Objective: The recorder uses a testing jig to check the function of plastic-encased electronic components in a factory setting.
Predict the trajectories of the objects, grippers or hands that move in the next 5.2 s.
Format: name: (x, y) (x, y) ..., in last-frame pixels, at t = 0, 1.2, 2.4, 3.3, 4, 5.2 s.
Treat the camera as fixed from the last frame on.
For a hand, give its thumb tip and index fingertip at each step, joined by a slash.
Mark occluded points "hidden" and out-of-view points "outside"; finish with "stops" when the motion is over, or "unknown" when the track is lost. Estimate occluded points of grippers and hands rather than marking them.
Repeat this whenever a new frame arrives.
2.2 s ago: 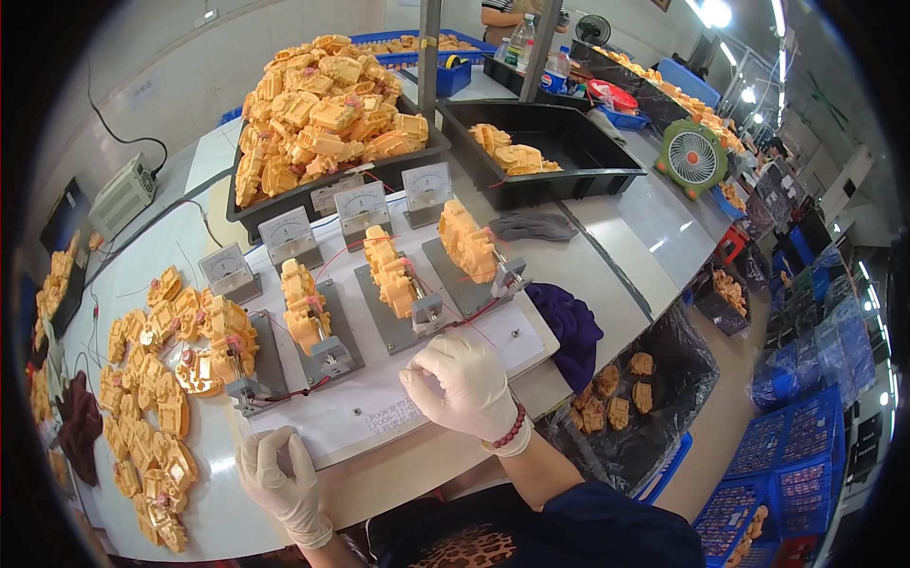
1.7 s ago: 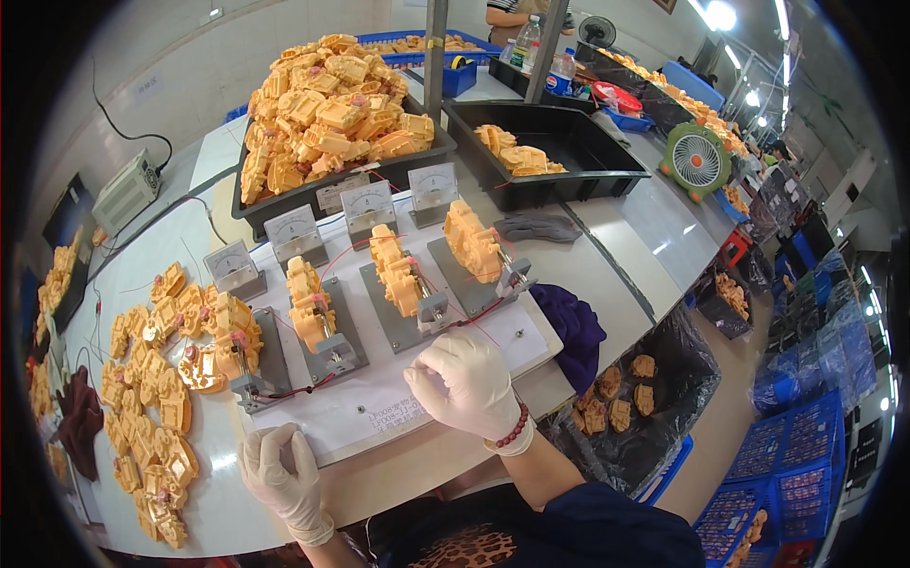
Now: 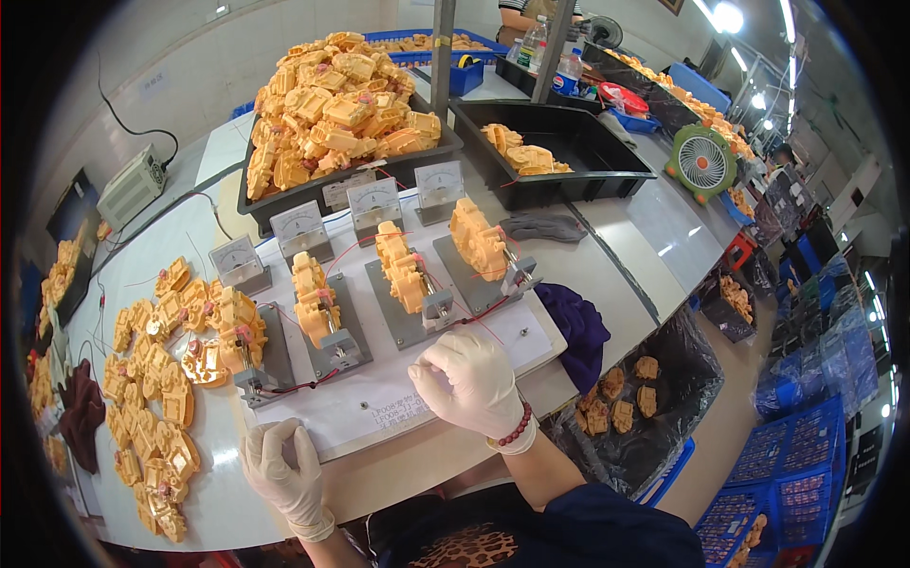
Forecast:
right hand: (414, 370)/(431, 372) (413, 370)/(431, 372) (414, 370)/(424, 371) (614, 172)/(615, 143) (611, 165)/(615, 139) (613, 171)/(609, 151)

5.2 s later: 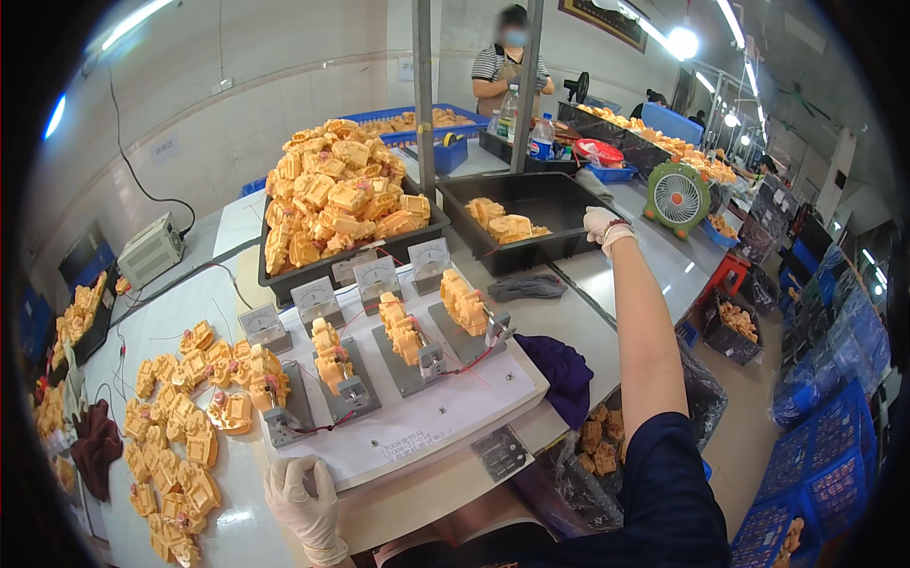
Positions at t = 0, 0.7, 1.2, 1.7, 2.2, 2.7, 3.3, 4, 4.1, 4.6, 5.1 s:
right hand: (588, 226)/(585, 207) (551, 338)/(531, 307) (467, 410)/(443, 411) (455, 408)/(430, 411) (454, 406)/(429, 412) (453, 405)/(430, 412) (451, 408)/(427, 413) stops

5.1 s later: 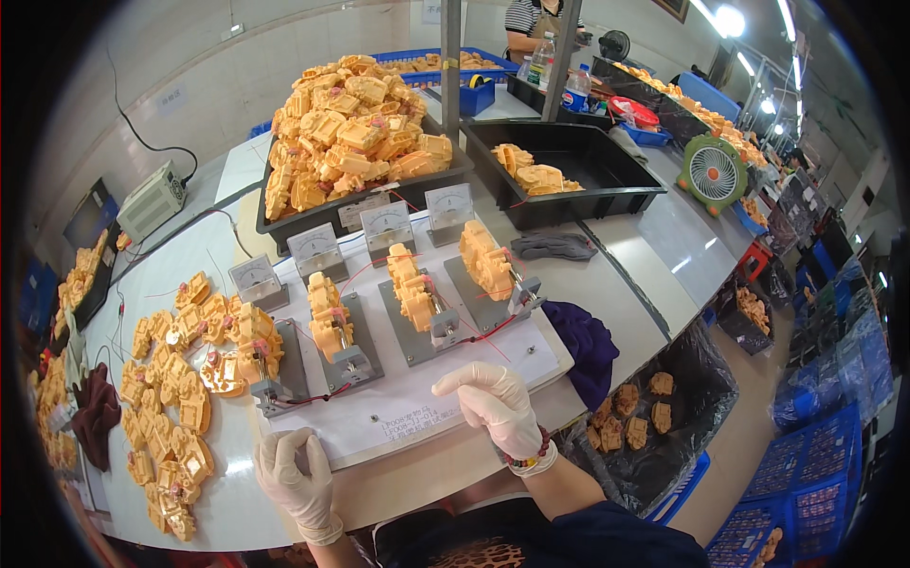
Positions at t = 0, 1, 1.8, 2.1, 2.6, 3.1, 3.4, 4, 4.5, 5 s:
left hand: (309, 441)/(306, 438) (308, 441)/(306, 439) (327, 432)/(317, 433) (325, 419)/(316, 423) (326, 428)/(319, 428) (305, 435)/(304, 431) (314, 433)/(311, 429) (309, 433)/(306, 430) (314, 428)/(313, 430) (320, 434)/(313, 431)
right hand: (461, 390)/(434, 391) (459, 390)/(432, 392) (495, 355)/(480, 368) (501, 332)/(480, 337) (499, 342)/(472, 347) (751, 337)/(739, 291) (465, 397)/(453, 374) (452, 358)/(440, 363) (460, 340)/(448, 350) (465, 340)/(453, 347)

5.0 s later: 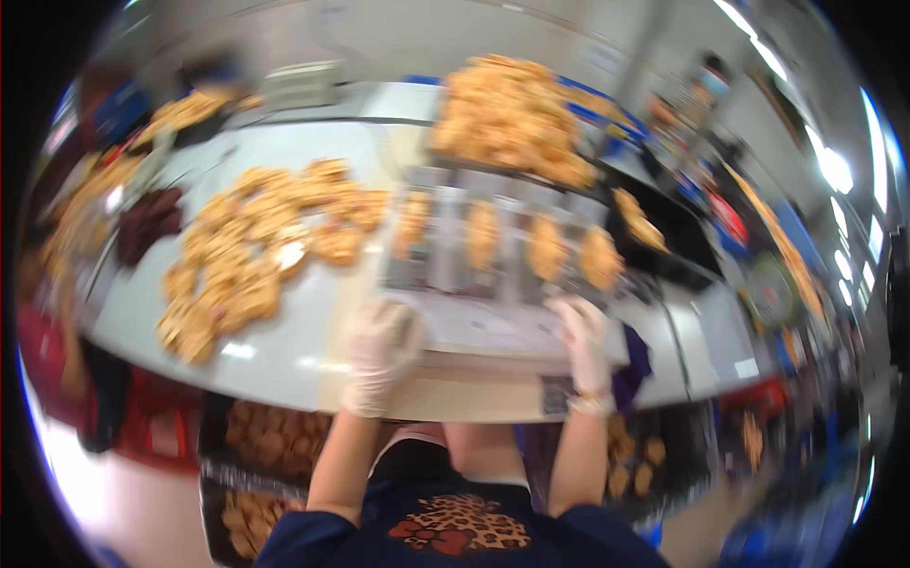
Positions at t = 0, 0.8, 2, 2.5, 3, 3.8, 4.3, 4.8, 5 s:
left hand: (418, 322)/(414, 317) (425, 324)/(425, 321) (400, 322)/(402, 318) (399, 324)/(399, 323) (398, 325)/(397, 317) (396, 319)/(397, 308) (401, 322)/(397, 323) stops
right hand: (566, 308)/(553, 310) (576, 317)/(560, 312) (547, 335)/(548, 330) (547, 336)/(549, 330) (546, 334)/(548, 330) (549, 331)/(550, 323) (481, 337)/(486, 325) stops

